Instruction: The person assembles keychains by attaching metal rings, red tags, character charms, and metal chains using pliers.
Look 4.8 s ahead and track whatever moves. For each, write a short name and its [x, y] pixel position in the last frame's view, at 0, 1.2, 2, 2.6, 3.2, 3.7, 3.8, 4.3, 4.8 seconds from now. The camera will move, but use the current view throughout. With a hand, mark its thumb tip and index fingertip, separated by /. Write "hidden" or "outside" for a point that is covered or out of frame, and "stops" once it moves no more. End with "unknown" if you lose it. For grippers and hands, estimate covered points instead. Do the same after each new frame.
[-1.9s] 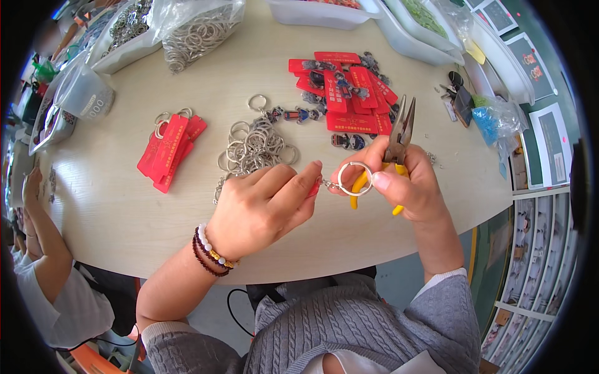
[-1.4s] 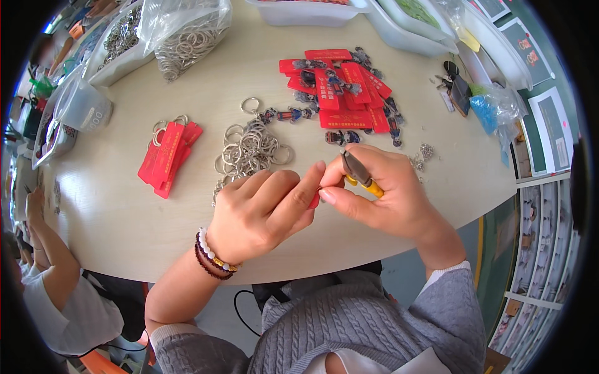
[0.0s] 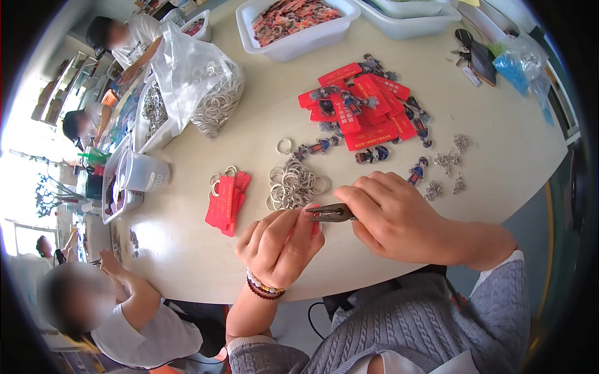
yellow-handled pliers: [339, 212] [381, 184] [374, 185] [391, 131] [365, 131] [319, 190] [318, 192] [379, 143] [388, 148]
red tag: [314, 224] hidden hidden [244, 215] stops
red tag: [369, 137] [369, 137] [369, 137] [366, 178] [336, 164] [243, 172] [247, 174] [313, 185] [334, 194]
left hand: [307, 216]/[306, 210] [264, 190]/[259, 164] [339, 127]/[322, 113] [356, 189]/[353, 173] [339, 171]/[336, 162] [234, 159]/[242, 149] [238, 159]/[246, 149] [317, 187]/[317, 182] [334, 200]/[330, 191]
right hand: [357, 220]/[345, 195] [400, 181]/[399, 174] [393, 181]/[387, 176] [384, 158]/[390, 154] [347, 159]/[353, 161] [327, 196]/[324, 182] [331, 196]/[326, 183] [360, 169]/[359, 167] [370, 178]/[374, 173]

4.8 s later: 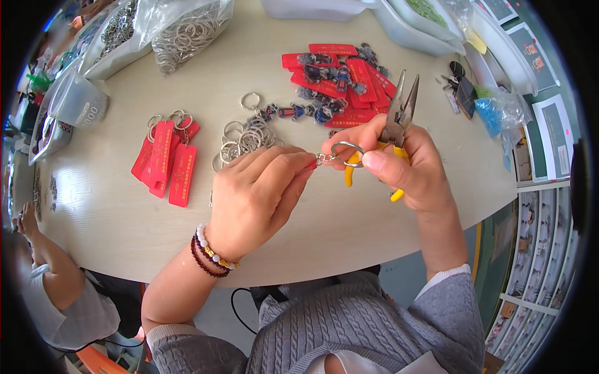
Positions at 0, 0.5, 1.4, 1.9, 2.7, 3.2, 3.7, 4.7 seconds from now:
yellow-handled pliers: [394, 131] [401, 134] [349, 146] [329, 173] [368, 151] [409, 175] [387, 179] [398, 173]
red tag: [308, 166] [303, 166] [303, 166] [276, 173] [278, 173] [161, 138] [218, 114] hidden
metal key ring with chain: [347, 154] [355, 158] [306, 175] hidden hidden [187, 116] [214, 96] hidden
left hand: [305, 173]/[305, 161] [299, 172]/[301, 157] [300, 173]/[308, 156] [275, 169]/[283, 155] [273, 170]/[280, 154] [168, 143]/[153, 105] [224, 128]/[217, 107] [251, 112]/[255, 80]
right hand: [368, 156]/[367, 153] [373, 160]/[372, 153] [323, 164]/[326, 160] [329, 186]/[334, 157] [355, 169]/[360, 153] [414, 185]/[417, 176] [399, 187]/[398, 179] [412, 183]/[412, 174]

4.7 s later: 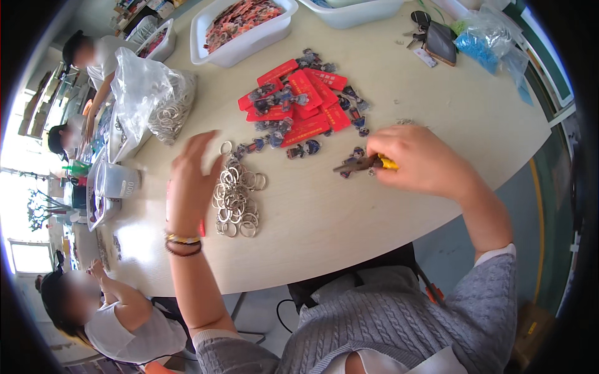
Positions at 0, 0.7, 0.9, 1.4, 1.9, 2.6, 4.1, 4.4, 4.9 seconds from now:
yellow-handled pliers: [363, 164] [353, 186] [344, 178] [346, 187] [304, 143] [296, 148] [231, 155] [255, 239] [273, 221]
red tag: [306, 130] [298, 124] [294, 123] [256, 143] [279, 184] [281, 184] [215, 192] [188, 171] [210, 174]
left hand: [221, 159]/[215, 135] [285, 137]/[284, 115] [290, 139]/[284, 114] [261, 151]/[261, 140] [288, 197]/[287, 178] [283, 192]/[279, 179] [221, 187]/[214, 183] [195, 173]/[196, 167] [215, 176]/[216, 168]
right hand: [382, 169]/[381, 158] [371, 189]/[367, 178] [360, 181]/[357, 174] [366, 185]/[362, 175] [296, 173]/[308, 165] [284, 183]/[298, 175] [218, 177]/[231, 174] [263, 234]/[254, 226] [288, 214]/[279, 208]

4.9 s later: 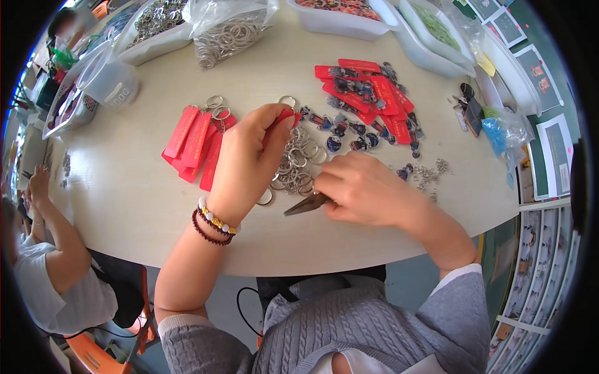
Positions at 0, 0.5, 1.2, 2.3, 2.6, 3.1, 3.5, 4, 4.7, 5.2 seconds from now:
yellow-handled pliers: [315, 201] [403, 131] [403, 130] [400, 141] [364, 171] [353, 174] [372, 137] [340, 170] [349, 166] [419, 168]
red tag: [283, 120] [328, 161] [332, 171] [331, 168] [330, 181] [320, 174] [311, 168] [291, 173] [298, 178] [180, 135]
metal key ring with chain: [318, 190] [369, 144] [367, 143] [364, 164] [356, 186] [349, 191] [333, 180] hidden hidden hidden
left hand: [286, 125]/[287, 117] [321, 166]/[325, 151] [325, 178]/[333, 160] [322, 174]/[334, 154] [318, 183]/[333, 164] [318, 182]/[330, 167] [316, 163]/[331, 148] [305, 164]/[316, 149] [307, 171]/[318, 156] [186, 131]/[187, 104]
right hand: [335, 199]/[331, 189] [382, 150]/[376, 140] [383, 148]/[373, 134] [377, 160]/[380, 156] [352, 181]/[356, 164] [355, 182]/[359, 168] [360, 147]/[350, 152] [351, 183]/[350, 151] [352, 179]/[359, 158] [420, 176]/[424, 169]

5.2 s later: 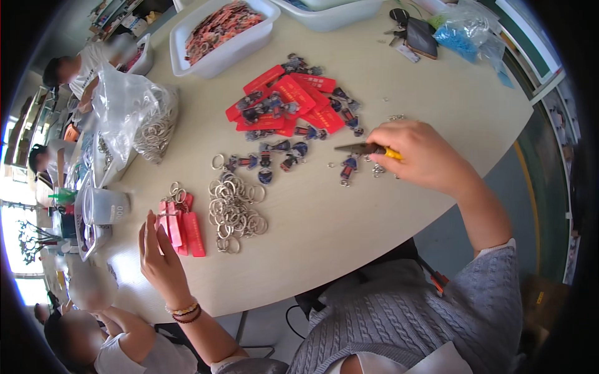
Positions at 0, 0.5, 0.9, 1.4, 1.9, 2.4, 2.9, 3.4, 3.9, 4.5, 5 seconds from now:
yellow-handled pliers: [367, 149] [315, 169] [308, 184] [342, 103] [342, 89] [342, 115] [327, 146] [263, 208] [287, 196] [295, 145] [300, 149]
red tag: hidden hidden hidden [306, 103] [319, 105] [320, 146] [305, 179] [178, 192] [216, 194] [277, 200] [279, 204]
metal key ring with chain: hidden hidden hidden hidden hidden hidden hidden hidden [276, 216] [276, 174] [280, 175]
left hand: [161, 228]/[152, 211] [262, 158]/[258, 139] [266, 104]/[268, 81] [303, 129]/[311, 101] [317, 127]/[315, 96] [328, 155]/[322, 128] [316, 181]/[309, 169] [193, 177]/[194, 169] [221, 188]/[221, 183] [267, 210]/[263, 199] [266, 217]/[260, 201]
right hand: [372, 156]/[374, 146] [340, 166]/[335, 161] [333, 172]/[325, 168] [345, 114]/[345, 105] [340, 106]/[338, 88] [340, 141]/[339, 117] [326, 176]/[322, 154] [263, 219]/[265, 204] [281, 216]/[285, 205] [283, 167]/[292, 167] [286, 169]/[293, 169]

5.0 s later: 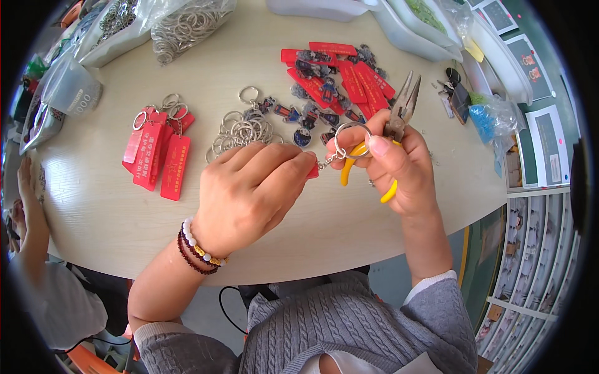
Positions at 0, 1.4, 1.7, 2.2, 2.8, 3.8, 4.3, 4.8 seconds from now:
yellow-handled pliers: [394, 128] [357, 129] [326, 158] [306, 167] [385, 123] [412, 116] [429, 111] [428, 123]
red tag: [313, 170] [264, 148] [273, 159] [270, 167] [153, 133] [146, 170] stops
red tag: hidden hidden hidden hidden hidden [363, 106] [385, 100] [386, 149]
metal key ring with chain: [353, 140] [245, 179] hidden hidden hidden hidden hidden hidden
left hand: [291, 178]/[304, 157] [262, 152]/[275, 132] [272, 158]/[288, 134] [269, 166]/[282, 145] [160, 126]/[154, 92] [346, 95]/[382, 89] [373, 104]/[385, 93] [376, 152]/[384, 138]
right hand: [371, 139]/[368, 142] [361, 160]/[345, 109] [347, 175]/[334, 129] [324, 187]/[323, 157] [383, 141]/[388, 117] [414, 127]/[416, 126] [417, 122]/[417, 120] [405, 147]/[409, 139]

